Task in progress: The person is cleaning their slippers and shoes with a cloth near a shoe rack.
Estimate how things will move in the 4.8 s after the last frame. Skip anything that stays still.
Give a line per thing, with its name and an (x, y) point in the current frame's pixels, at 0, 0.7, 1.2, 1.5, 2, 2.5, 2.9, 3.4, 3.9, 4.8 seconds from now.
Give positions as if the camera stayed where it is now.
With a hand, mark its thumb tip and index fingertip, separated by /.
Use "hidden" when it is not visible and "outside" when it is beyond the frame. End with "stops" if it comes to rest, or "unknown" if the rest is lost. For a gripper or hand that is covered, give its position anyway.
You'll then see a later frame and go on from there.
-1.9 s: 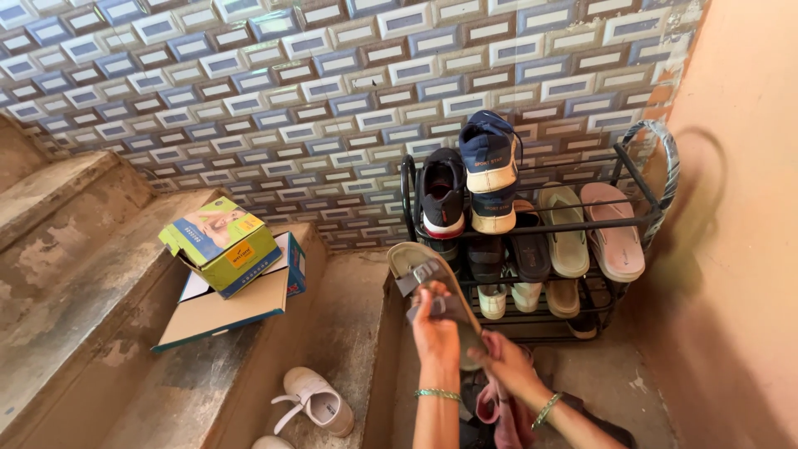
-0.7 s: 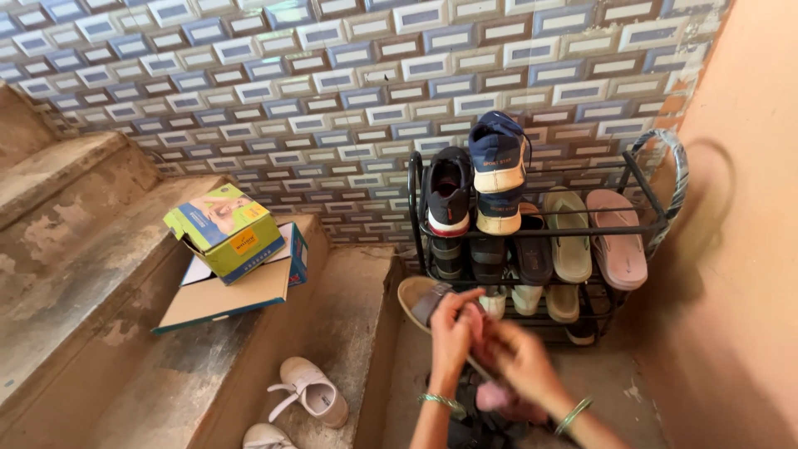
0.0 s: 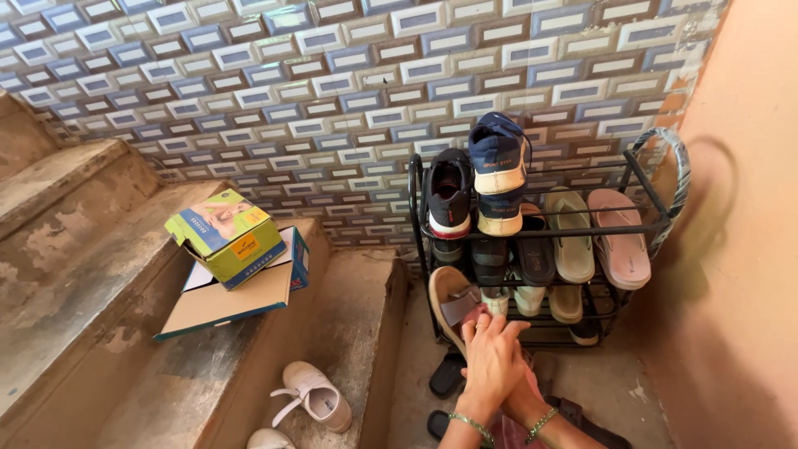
brown two-strap buckle sandal: (461, 314) (455, 333) (412, 336) (438, 335) (456, 332) (451, 334) (462, 345) (574, 355) (619, 342) (606, 307)
pink cloth: (505, 374) (521, 375) (505, 387) (509, 376) (495, 395) (541, 418) (550, 429) outside (610, 440) (610, 394)
left hand: (516, 343)/(526, 323) (517, 354)/(526, 347) (430, 317)/(427, 290) (421, 305)/(403, 285) (421, 305)/(414, 299) (430, 301)/(422, 298) (476, 315)/(474, 311) (546, 322)/(541, 301) (513, 311)/(513, 304) (485, 304)/(484, 301)
right hand: (465, 376)/(480, 340) (484, 395)/(469, 363) (510, 381)/(485, 358) (520, 345)/(519, 340) (493, 386)/(492, 388) (527, 335)/(513, 359) (516, 361)/(518, 369) (597, 406)/(580, 408) (627, 379)/(639, 393) (610, 310)/(595, 324)

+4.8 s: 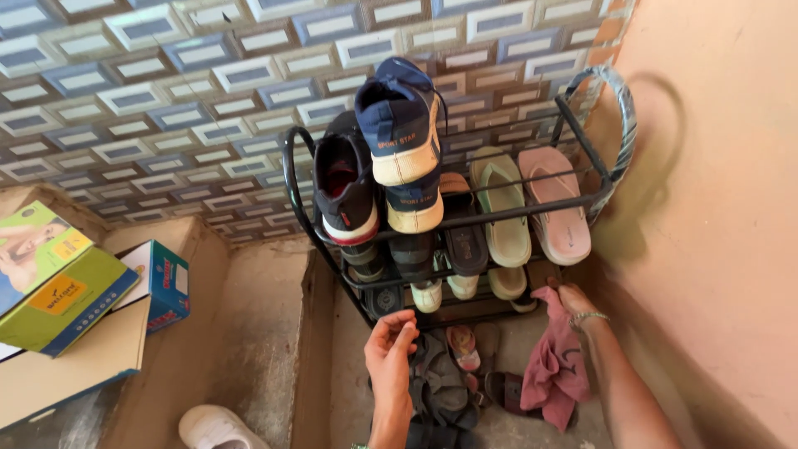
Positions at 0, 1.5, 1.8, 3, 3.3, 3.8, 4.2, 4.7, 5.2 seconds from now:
brown two-strap buckle sandal: (485, 353) (485, 353) (485, 353) (429, 367) (424, 390) (359, 341) (342, 355) (410, 370) (430, 380)
pink cloth: (555, 364) (517, 389) (517, 434) (480, 436) (501, 424) (426, 428) (399, 440) (465, 440) outside
small pink child's flip-flop: (463, 348) (463, 348) (506, 362) stops
left hand: (410, 322)/(410, 315) (421, 338)/(423, 329) (415, 337)/(418, 329) (406, 376)/(381, 349) (382, 377)/(369, 369) (354, 353)/(337, 335) (380, 353)/(369, 343) (357, 342)/(350, 333) (418, 362)/(399, 352)
right hand: (548, 277)/(534, 292) (488, 395)/(491, 378) (493, 391)/(496, 372) (484, 404)/(482, 362) (467, 429)/(458, 380) (415, 357)/(406, 382) (379, 381)/(368, 385) (443, 401)/(436, 378) (479, 433)/(452, 378)

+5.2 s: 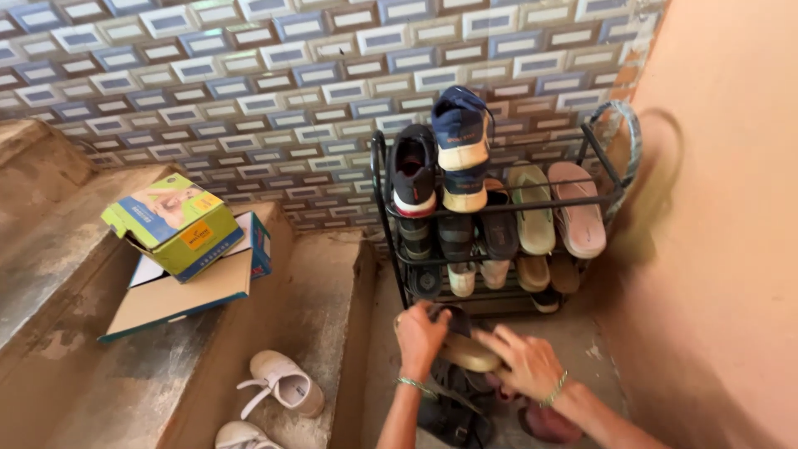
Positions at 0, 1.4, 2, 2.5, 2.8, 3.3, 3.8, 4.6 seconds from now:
brown two-strap buckle sandal: (455, 343) (448, 328) (433, 316) (451, 329) (442, 325) (436, 316) (432, 323) (441, 345)
pink cloth: (539, 412) (468, 316) (479, 363) (471, 319) (509, 376) (520, 387) (527, 406) (517, 305)
left hand: (451, 316)/(435, 309) (449, 310)/(448, 315) (421, 297)/(424, 309) (448, 308)/(446, 316) (429, 305)/(426, 315) (411, 297)/(417, 301) (425, 297)/(430, 309) (433, 307)/(435, 314)
right hand: (495, 374)/(476, 329) (482, 326)/(470, 305) (472, 330)/(467, 320) (464, 324)/(460, 307) (501, 344)/(493, 343) (503, 361)/(492, 348) (502, 360)/(495, 350) (487, 338)/(473, 330)

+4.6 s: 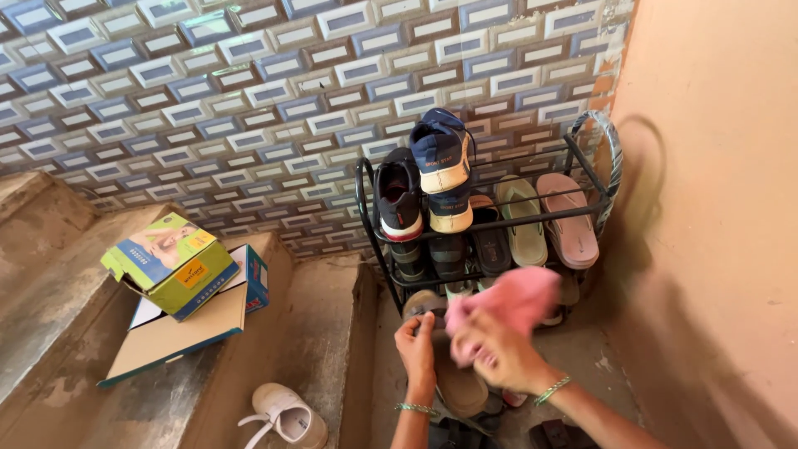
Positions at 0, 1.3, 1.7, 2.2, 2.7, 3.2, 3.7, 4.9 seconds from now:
brown two-strap buckle sandal: (443, 353) (461, 347) (481, 319) (401, 340) (442, 365) (436, 347) (395, 335) (400, 332)
pink cloth: (509, 309) (502, 390) (498, 383) (502, 400) (510, 333) (488, 340) (470, 340) (490, 348)
left hand: (428, 315)/(431, 322) (454, 318)/(457, 337) (432, 316)/(454, 332) (390, 317)/(423, 314) (441, 329)/(468, 335) (453, 320)/(457, 316) (428, 325)/(408, 302) (392, 313)/(421, 305)
right hand: (480, 344)/(466, 336) (469, 386)/(482, 366) (471, 346)/(495, 343) (480, 348)/(473, 339) (547, 304)/(533, 316) (477, 356)/(499, 307) (540, 345)/(535, 324) (512, 314)/(513, 302)

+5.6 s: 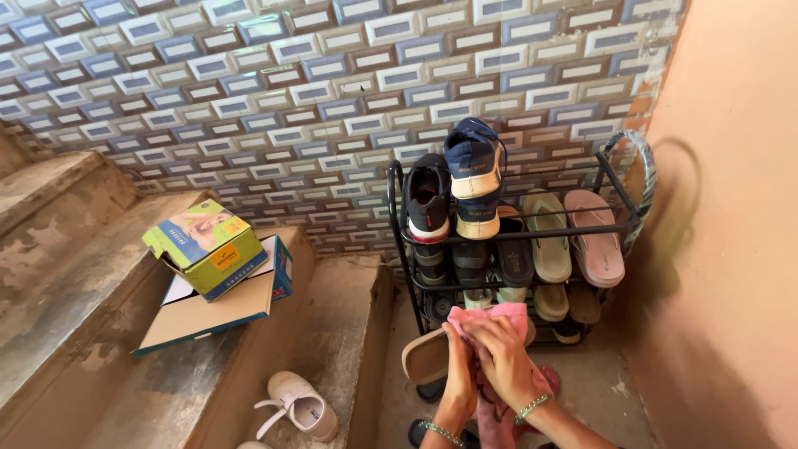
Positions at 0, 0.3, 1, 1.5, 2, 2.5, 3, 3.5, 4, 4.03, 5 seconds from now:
brown two-strap buckle sandal: (455, 348) (463, 339) (471, 318) (455, 321) (463, 321) (454, 308) (462, 308) (453, 310) (444, 310) (444, 310) (446, 333)
pink cloth: (494, 349) (500, 367) (497, 381) (499, 380) (517, 372) (487, 334) (505, 354) (505, 355) (524, 333) (528, 335) (489, 317)
left hand: (447, 325)/(486, 322) (487, 337)/(500, 334) (488, 340)/(492, 322) (468, 331)/(474, 324) (496, 344)/(495, 329) (474, 323)/(481, 318) (484, 327)/(487, 317) (476, 329)/(478, 314) (463, 318)/(470, 308) (462, 317)/(469, 308) (459, 313)/(474, 330)
right hand: (478, 341)/(466, 324) (496, 321)/(484, 307) (491, 323)/(471, 304) (494, 323)/(485, 312) (481, 325)/(460, 308) (508, 310)/(491, 296) (504, 314)/(482, 299) (496, 321)/(474, 310) (526, 299)/(514, 275) (519, 307)/(505, 285) (503, 306)/(506, 284)

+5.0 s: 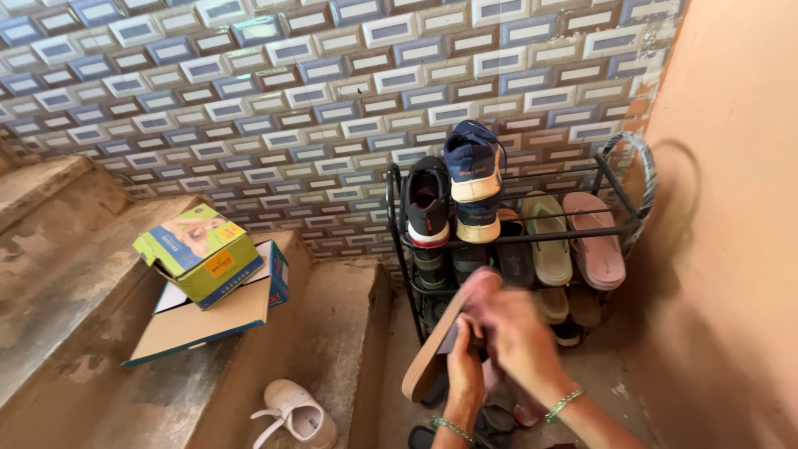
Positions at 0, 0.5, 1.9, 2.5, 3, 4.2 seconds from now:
brown two-strap buckle sandal: (446, 339) (443, 340) (442, 340) (438, 349) (435, 344) (494, 368)
pink cloth: (491, 324) (511, 397) (540, 348) (521, 405) (557, 312) (525, 367)
left hand: (460, 319)/(475, 337) (458, 320)/(472, 335) (439, 321)/(437, 323) (459, 330)/(442, 310) (439, 319)/(434, 306) (467, 324)/(473, 314)
right hand: (506, 314)/(509, 291) (497, 325)/(490, 322) (524, 346)/(518, 349) (524, 342)/(513, 342) (533, 328)/(524, 320) (497, 335)/(487, 316)

